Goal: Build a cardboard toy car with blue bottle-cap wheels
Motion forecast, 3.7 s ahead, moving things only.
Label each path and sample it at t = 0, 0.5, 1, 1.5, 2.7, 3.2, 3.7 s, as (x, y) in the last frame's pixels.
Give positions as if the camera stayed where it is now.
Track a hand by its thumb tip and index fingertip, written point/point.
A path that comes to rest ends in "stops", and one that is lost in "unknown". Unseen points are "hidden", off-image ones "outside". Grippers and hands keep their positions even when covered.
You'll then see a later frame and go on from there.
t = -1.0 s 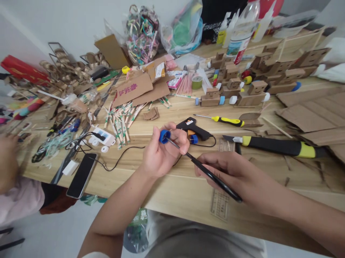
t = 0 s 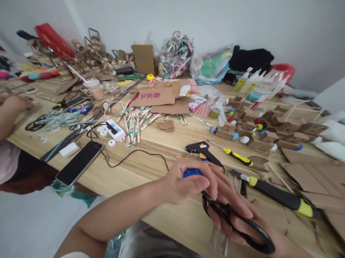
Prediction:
blue bottle cap: (192, 174) (194, 182) (191, 175) stops
black scissors: (222, 211) (224, 217) (222, 217) (226, 220) (219, 217) (217, 212) hidden
left hand: (217, 178)/(206, 200) (222, 192)/(209, 210) (214, 182)/(209, 204) (217, 184)/(205, 205) (219, 182)/(207, 204) (217, 179)/(208, 204) (218, 183)/(207, 206)
right hand: (232, 215)/(215, 228) (221, 213)/(213, 216) (218, 211)/(213, 216) (223, 221)/(211, 230) (218, 214)/(213, 214) (215, 211)/(210, 208) unknown

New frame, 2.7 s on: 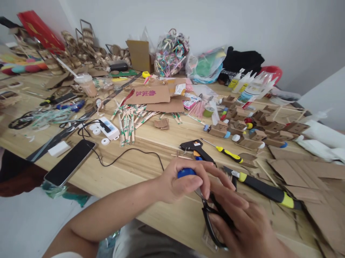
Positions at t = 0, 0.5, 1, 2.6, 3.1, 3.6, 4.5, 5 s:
blue bottle cap: (186, 173) (186, 172) (186, 174) (185, 173) (184, 169) (186, 172) (173, 152) (176, 156)
black scissors: (211, 212) (210, 208) hidden (221, 214) (217, 210) (218, 210) (190, 203) (190, 205)
left hand: (212, 179)/(200, 200) (210, 176)/(201, 200) (210, 180)/(200, 202) (211, 178)/(200, 201) (212, 176)/(199, 193) (213, 181)/(196, 199) (187, 147)/(186, 152) (194, 152)/(186, 160)

